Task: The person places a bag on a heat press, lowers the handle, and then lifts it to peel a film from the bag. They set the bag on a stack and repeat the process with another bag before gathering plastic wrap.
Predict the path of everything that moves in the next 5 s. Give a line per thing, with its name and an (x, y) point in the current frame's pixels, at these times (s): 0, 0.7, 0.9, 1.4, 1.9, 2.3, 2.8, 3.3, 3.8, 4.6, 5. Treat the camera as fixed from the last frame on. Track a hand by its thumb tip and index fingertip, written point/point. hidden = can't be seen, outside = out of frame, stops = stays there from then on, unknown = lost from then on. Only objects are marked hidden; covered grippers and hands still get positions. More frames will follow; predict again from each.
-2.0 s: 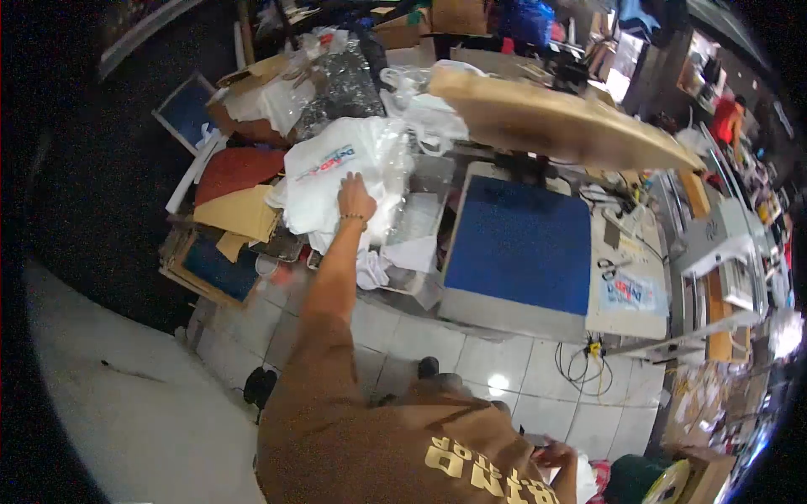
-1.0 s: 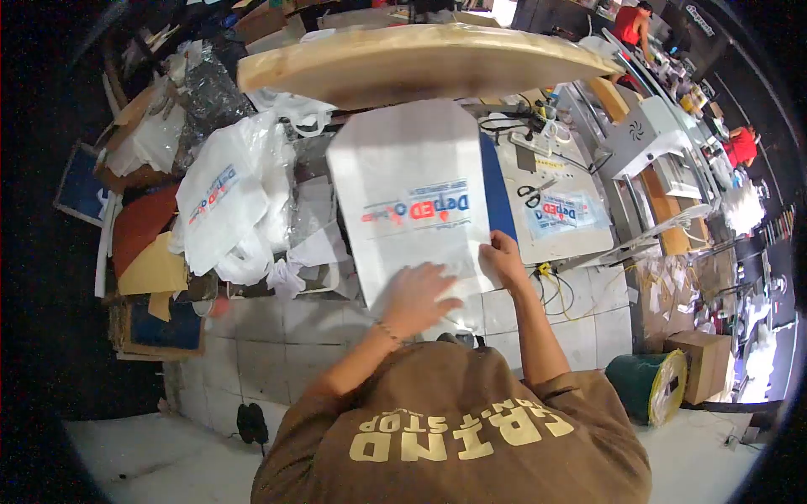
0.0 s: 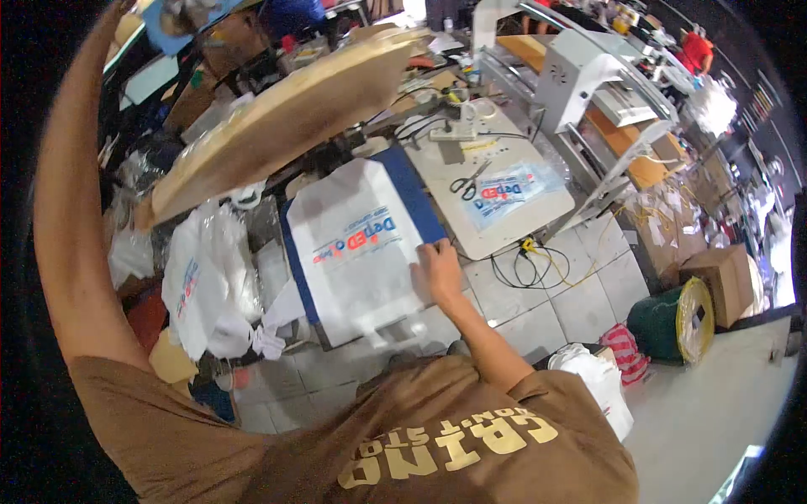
heat press upper platen with handle: (288, 126) (356, 251) (363, 242) (350, 241) (363, 243) (361, 241) (367, 241) (363, 241) (366, 239) stops
right hand: (419, 261)/(426, 247) (383, 259)/(379, 238) (342, 363)/(337, 334) (357, 340)/(355, 320) (357, 355)/(373, 337) (355, 356)/(372, 337) (357, 361)/(378, 339) stops

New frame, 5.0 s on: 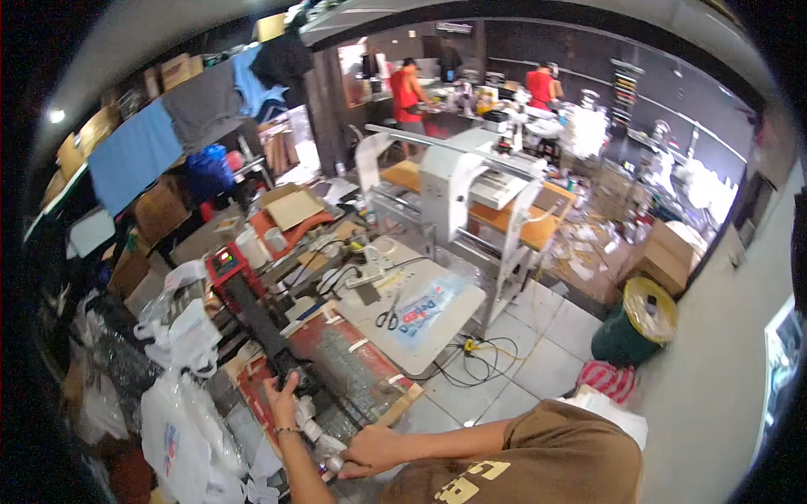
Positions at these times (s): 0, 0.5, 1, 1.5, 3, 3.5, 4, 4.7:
heat press upper platen with handle: (320, 381) (320, 382) (321, 382) (317, 384) hidden hidden (250, 288) (226, 309)
crumpled white cloth: (262, 491) (262, 491) (262, 491) (262, 491) (262, 491) (262, 491) (262, 491) (243, 465)
right hand: (343, 473)/(360, 455) (349, 480)/(359, 457) (356, 487)/(360, 456) (353, 486)/(360, 457) unknown

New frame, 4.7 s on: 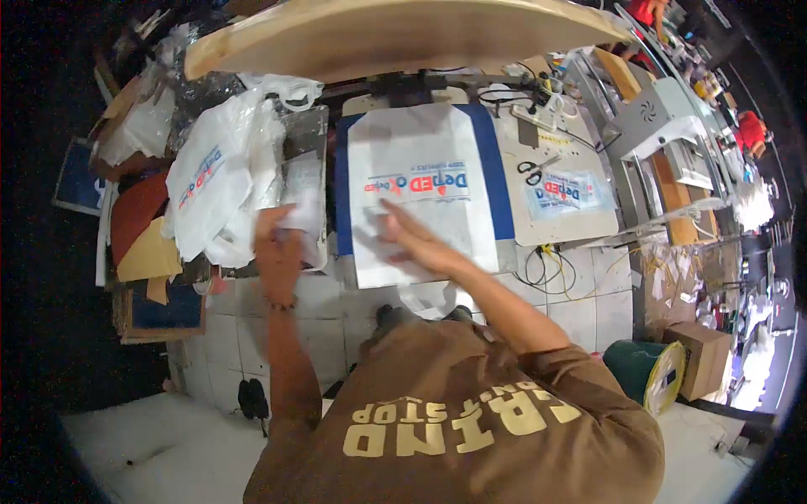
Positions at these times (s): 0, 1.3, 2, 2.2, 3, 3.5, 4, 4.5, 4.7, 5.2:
crumpled white cloth: (285, 239) (395, 172) (397, 162) (453, 196) (288, 234) stops
left hand: (292, 227)/(293, 204) (403, 170)/(406, 164) (404, 162)/(404, 158) (459, 203)/(460, 199) (359, 179)/(352, 169) (362, 179)/(356, 163) (366, 179)/(352, 163) (362, 178)/(348, 160) (361, 180)/(349, 159) (466, 201)/(466, 191)
right hand: (389, 215)/(382, 200) (481, 219)/(493, 191) stops

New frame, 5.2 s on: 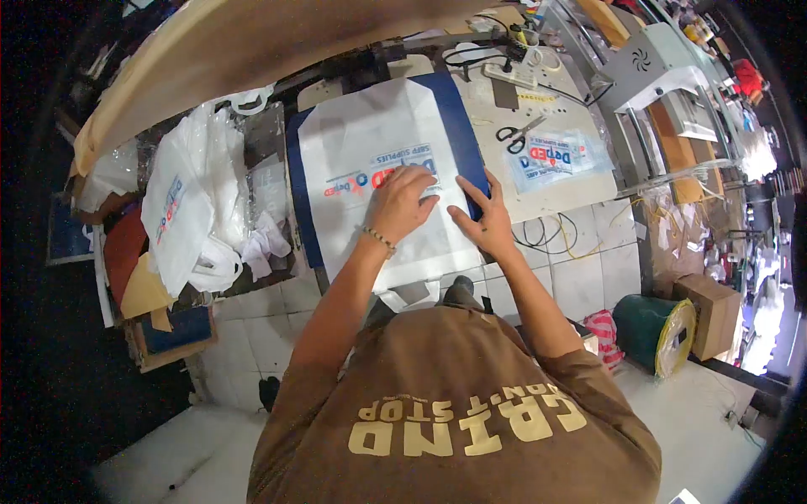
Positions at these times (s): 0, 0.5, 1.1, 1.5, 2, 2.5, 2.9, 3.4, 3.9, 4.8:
white printed tote bag: (382, 183) (382, 183) (382, 183) (382, 183) (382, 183) (382, 183) (380, 187) (518, 203) (582, 390) (565, 400)
clear transfer film: (376, 179) (382, 176) (384, 177) (394, 176) (388, 166) (361, 168) (273, 128) (260, 241) (308, 290) (330, 314)
left hand: (433, 194)/(431, 182) (427, 177)/(423, 174) (420, 169)/(417, 167) (403, 154)/(402, 154) (386, 139)/(382, 140) (363, 130)/(360, 130) (238, 126)/(241, 129) (269, 198)/(273, 190) (384, 283)/(371, 270) (376, 327)/(375, 327)

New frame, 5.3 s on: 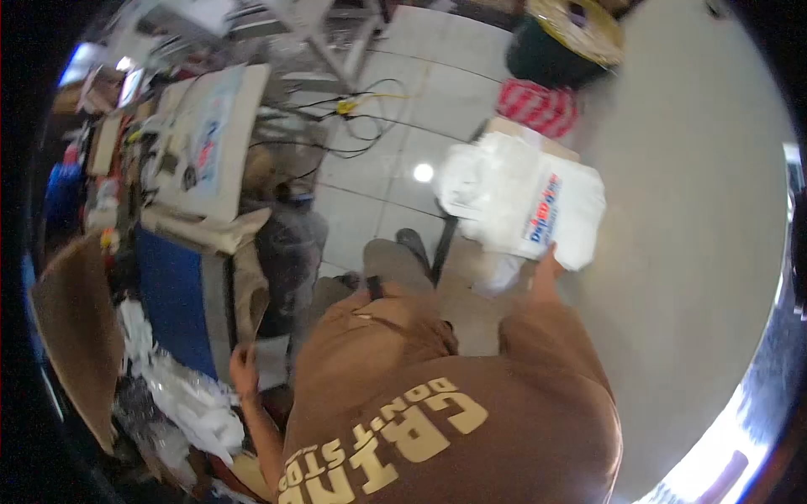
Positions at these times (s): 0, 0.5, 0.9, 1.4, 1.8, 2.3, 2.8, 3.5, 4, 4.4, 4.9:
white printed tote bag: (195, 409) (195, 409) (194, 422) (186, 434) (181, 392) (186, 312) (179, 311) (163, 321) (151, 329) (166, 350) hidden
heat press upper platen with handle: (78, 334) (78, 334) (78, 334) (78, 334) (78, 334) (78, 334) (78, 334) (86, 319) (90, 313) (104, 374) (130, 363)
clear transfer film: (270, 362) (280, 318) (296, 326) (209, 416) hidden hidden hidden hidden hidden hidden hidden
left hand: (251, 346)/(251, 347) (272, 342)/(273, 335) (190, 412)/(181, 422) (178, 473)/(174, 472) (199, 414)/(189, 409) (200, 361)/(194, 363) (189, 348)/(185, 352) unknown
right hand: (547, 237)/(554, 246) (457, 257)/(468, 261) (277, 315)/(298, 309) (196, 410)/(206, 402) (170, 382)/(169, 374) (189, 284)/(188, 273) (192, 289)/(179, 263) unknown

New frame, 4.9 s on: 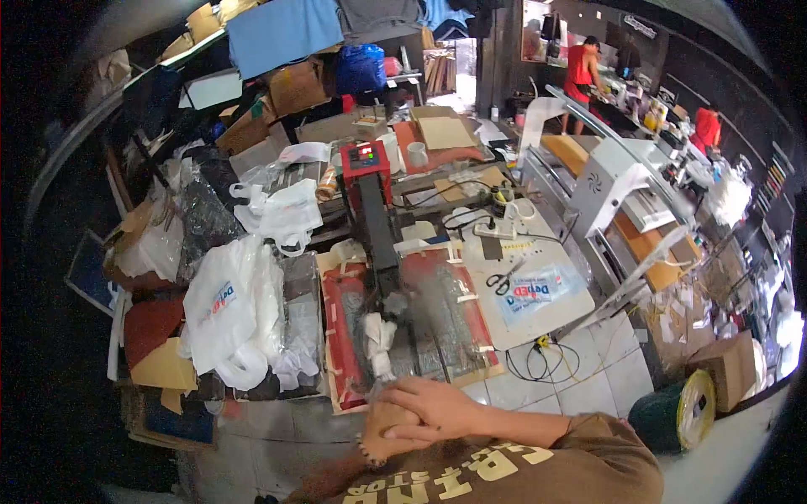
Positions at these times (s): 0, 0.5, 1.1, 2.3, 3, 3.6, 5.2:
left hand: (434, 436)/(431, 414) (430, 423)/(424, 412) (424, 416)/(415, 407) (417, 413)/(409, 409) (288, 394)/(301, 401) (294, 378)/(305, 379) (299, 379)/(311, 378)
right hand: (396, 435)/(386, 399) (394, 425)/(388, 389) (421, 431)/(415, 403) (416, 415)/(419, 404) (547, 317)/(543, 315) (538, 330)/(540, 330) (541, 316)/(531, 315)

